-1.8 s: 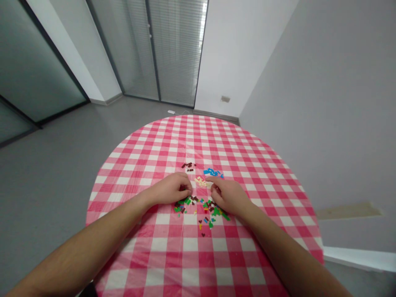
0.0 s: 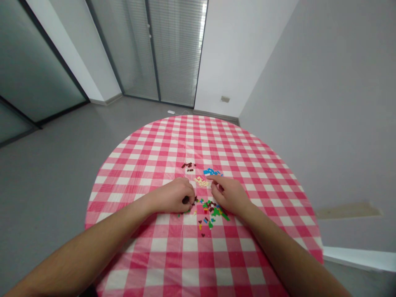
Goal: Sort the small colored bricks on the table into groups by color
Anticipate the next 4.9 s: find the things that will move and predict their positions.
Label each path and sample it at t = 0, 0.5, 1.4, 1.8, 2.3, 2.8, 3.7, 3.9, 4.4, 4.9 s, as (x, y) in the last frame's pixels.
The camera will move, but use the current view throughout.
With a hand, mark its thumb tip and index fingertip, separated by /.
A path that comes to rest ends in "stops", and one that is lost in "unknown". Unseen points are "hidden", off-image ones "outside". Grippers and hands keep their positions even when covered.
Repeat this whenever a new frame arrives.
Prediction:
tiny brown brick: hidden hidden hidden hidden hidden hidden hidden hidden (194, 199) (201, 191)
left hand: (190, 204)/(190, 210) (189, 203)/(190, 205) (197, 194)/(191, 190) (197, 195)/(190, 189) (194, 187)/(189, 183) (190, 185)/(188, 184) (186, 201)/(186, 205) (188, 203)/(186, 209) (194, 200)/(193, 205) (202, 192)/(200, 195)
right hand: (213, 186)/(206, 178) (214, 186)/(206, 178) (201, 200)/(200, 202) (201, 199)/(201, 202) (211, 188)/(213, 193) (210, 190)/(212, 194) (208, 194)/(212, 198) (208, 193)/(211, 198) (209, 190)/(207, 190) (205, 196)/(203, 195)

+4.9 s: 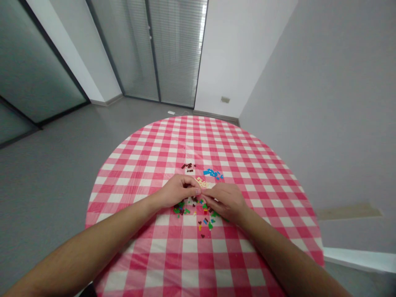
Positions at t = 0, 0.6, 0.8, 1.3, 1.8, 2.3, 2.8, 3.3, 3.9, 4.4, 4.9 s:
small tan brick: (194, 214) (194, 214) (194, 214) (194, 214) (194, 214) (194, 214) (194, 214) (194, 214) (194, 214) (208, 189) (207, 190)
tiny brown brick: (200, 191) (201, 191) (198, 184) (193, 179) (193, 179) (188, 174) hidden hidden hidden hidden hidden
left hand: (202, 192)/(199, 195) (202, 192)/(202, 197) (198, 184)/(198, 189) (192, 178)/(193, 182) (191, 178)/(192, 183) (188, 174)/(188, 178) (184, 191)/(187, 192) (184, 198)/(186, 201) (186, 196)/(186, 199) (183, 191)/(186, 194) (183, 190)/(185, 193)
right hand: (204, 196)/(203, 195) (206, 192)/(204, 193) (211, 187)/(210, 191) (212, 190)/(212, 194) (214, 190)/(210, 191) (214, 191)/(209, 192) (210, 199)/(205, 201) (201, 214)/(199, 218) (197, 215)/(197, 217) (210, 188)/(210, 190) (207, 190)/(209, 192)

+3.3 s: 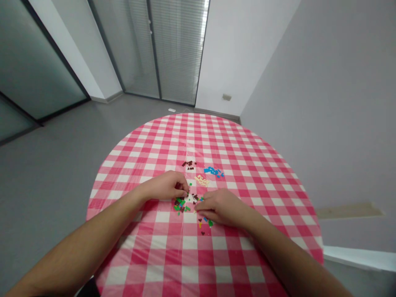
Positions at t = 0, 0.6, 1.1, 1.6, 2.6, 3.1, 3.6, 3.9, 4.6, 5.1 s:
small tan brick: (196, 210) (195, 211) (209, 186) (208, 187) (207, 186) (207, 186) hidden hidden hidden hidden
left hand: (185, 195)/(187, 198) (187, 193)/(187, 196) (184, 187)/(187, 191) (184, 186)/(186, 190) (183, 188)/(186, 191) (182, 187)/(186, 191) (185, 186)/(188, 187) (183, 190)/(186, 191) (178, 199)/(182, 203) (181, 197)/(183, 199)
right hand: (202, 211)/(200, 215) (198, 211)/(198, 214) (211, 185)/(211, 187) (209, 188)/(210, 189) (204, 205)/(202, 207) (214, 194)/(215, 200) (213, 195)/(210, 201) (211, 195)/(208, 199) stops

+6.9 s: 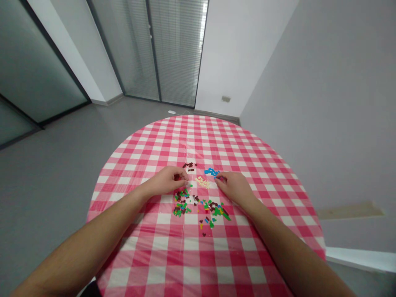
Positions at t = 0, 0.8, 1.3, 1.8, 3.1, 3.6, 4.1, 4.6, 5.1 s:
small blue brick: hidden hidden hidden (188, 196) (196, 186) (199, 190) (200, 194) (201, 192) (221, 170)
left hand: (188, 183)/(187, 184) (181, 196)/(185, 198) (184, 198)/(186, 201) (188, 199)/(188, 200) (196, 189)/(192, 183) (198, 192)/(188, 187) (200, 195)/(190, 190) (201, 194)/(196, 191) (194, 184)/(193, 183)
right hand: (217, 179)/(216, 178) (220, 180)/(214, 177) (218, 182)/(213, 180) (218, 182)/(213, 180) (207, 190)/(202, 189) (204, 193)/(199, 193) (204, 195)/(199, 195) (204, 194)/(201, 195) (223, 169)/(223, 176)

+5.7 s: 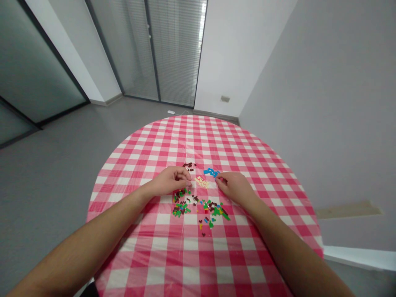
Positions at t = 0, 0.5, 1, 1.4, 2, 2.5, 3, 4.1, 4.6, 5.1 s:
small blue brick: hidden hidden hidden hidden (187, 202) (196, 185) (199, 190) (221, 170) (220, 175) hidden
left hand: (192, 185)/(190, 183) (184, 200)/(187, 201) (178, 207)/(181, 213) (181, 211)/(180, 215) (182, 201)/(186, 204) (196, 186)/(196, 187) (198, 191)/(189, 185) (192, 180)/(192, 180) stops
right hand: (218, 179)/(217, 183) (217, 180)/(217, 182) (217, 179)/(216, 182) (216, 178)/(214, 180) (216, 178)/(214, 178) (212, 182)/(208, 182) (203, 192)/(199, 192) (223, 169)/(223, 169) (224, 175)/(221, 175) (223, 175)/(220, 174)

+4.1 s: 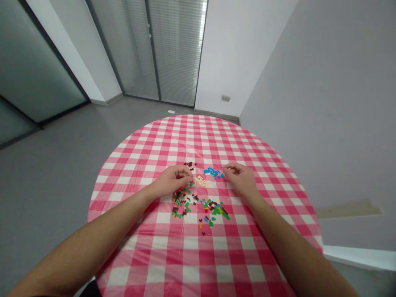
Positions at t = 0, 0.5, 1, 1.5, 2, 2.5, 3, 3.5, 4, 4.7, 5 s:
small blue brick: hidden hidden hidden hidden (200, 200) (199, 201) (201, 201) (199, 191) (200, 192) (216, 177) (217, 173)
left hand: (192, 180)/(192, 179) (192, 180)/(191, 180) (191, 180)/(191, 180) (191, 192)/(194, 192) (193, 195)/(196, 198) (191, 192)/(195, 195) (191, 191)/(195, 195) (191, 191)/(194, 194) (190, 189)/(193, 192) stops
right hand: (223, 168)/(223, 169) (224, 175)/(221, 174) (223, 174)/(220, 173) (217, 178)/(212, 176) (203, 202)/(200, 203) (203, 202)/(203, 205) (205, 203)/(203, 205) (210, 189)/(209, 192) (202, 193)/(202, 196) (216, 178)/(215, 181) (217, 173)/(216, 174)

